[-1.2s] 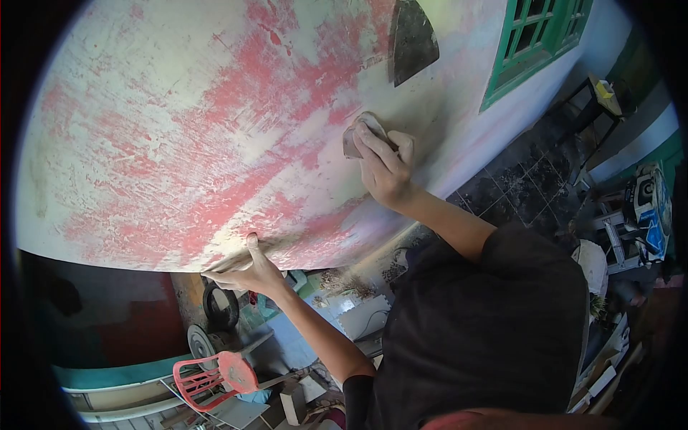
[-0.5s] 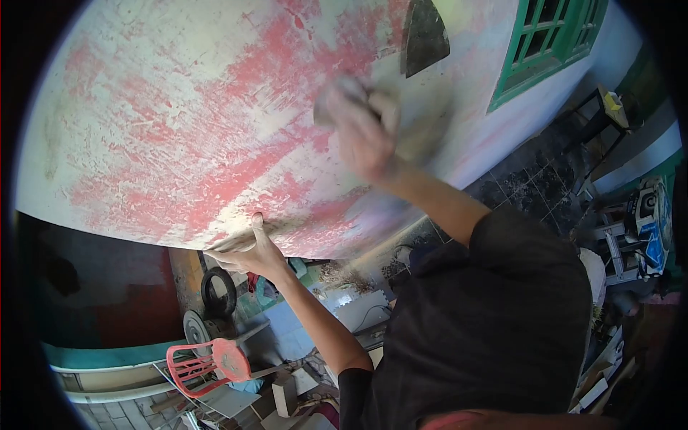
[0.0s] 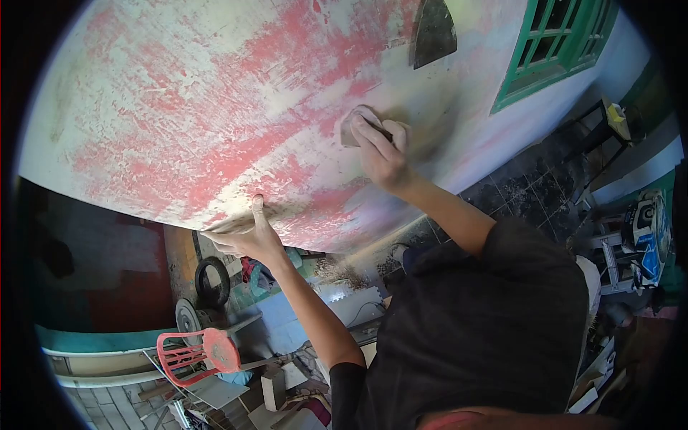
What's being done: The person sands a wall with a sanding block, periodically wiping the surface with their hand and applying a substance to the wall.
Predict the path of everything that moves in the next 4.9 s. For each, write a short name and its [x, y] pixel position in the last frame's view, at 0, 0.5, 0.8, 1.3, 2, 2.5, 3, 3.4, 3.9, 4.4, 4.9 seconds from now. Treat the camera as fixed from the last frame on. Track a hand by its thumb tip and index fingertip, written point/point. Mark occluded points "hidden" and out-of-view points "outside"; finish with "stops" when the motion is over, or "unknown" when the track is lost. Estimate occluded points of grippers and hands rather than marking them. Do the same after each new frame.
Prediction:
worn folded sandpaper pad: [358, 126] [348, 150] [329, 108] [344, 152] [340, 183] [341, 187] [348, 181] [351, 181] [344, 182] [334, 184] [337, 180]
left hand: [258, 194]/[203, 231] [260, 210]/[216, 242] [291, 230]/[250, 256] [341, 242]/[307, 260] [343, 209]/[316, 222] [343, 202]/[358, 186] [343, 182]/[364, 177] [350, 183]/[372, 179] [349, 184]/[368, 182] [337, 184]/[356, 180] [338, 184]/[357, 184]
right hand: [361, 138]/[354, 126] [354, 159]/[344, 153] [344, 113]/[323, 107] [361, 159]/[338, 158] [359, 180]/[336, 181] [360, 190]/[341, 189] [366, 184]/[347, 181] [369, 182]/[347, 180] [361, 184]/[341, 182] [352, 187]/[332, 184] [352, 183]/[336, 181]

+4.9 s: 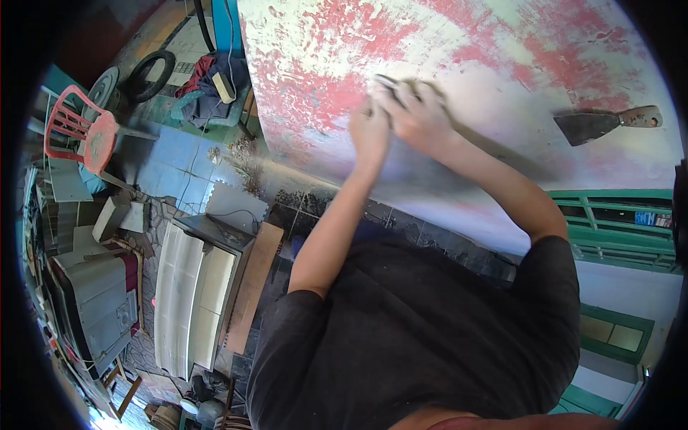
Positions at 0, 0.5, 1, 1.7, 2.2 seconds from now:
worn folded sandpaper pad: [384, 92] [410, 131] [412, 175] [394, 212] [365, 205]
left hand: [377, 96]/[386, 115] [371, 134]/[373, 145] [414, 174]/[405, 159] [392, 197]/[389, 191] [348, 201]/[344, 188]
right hand: [395, 109]/[387, 91] [408, 133]/[400, 126] [429, 155]/[407, 154] [392, 221]/[383, 194] [375, 220]/[373, 198]

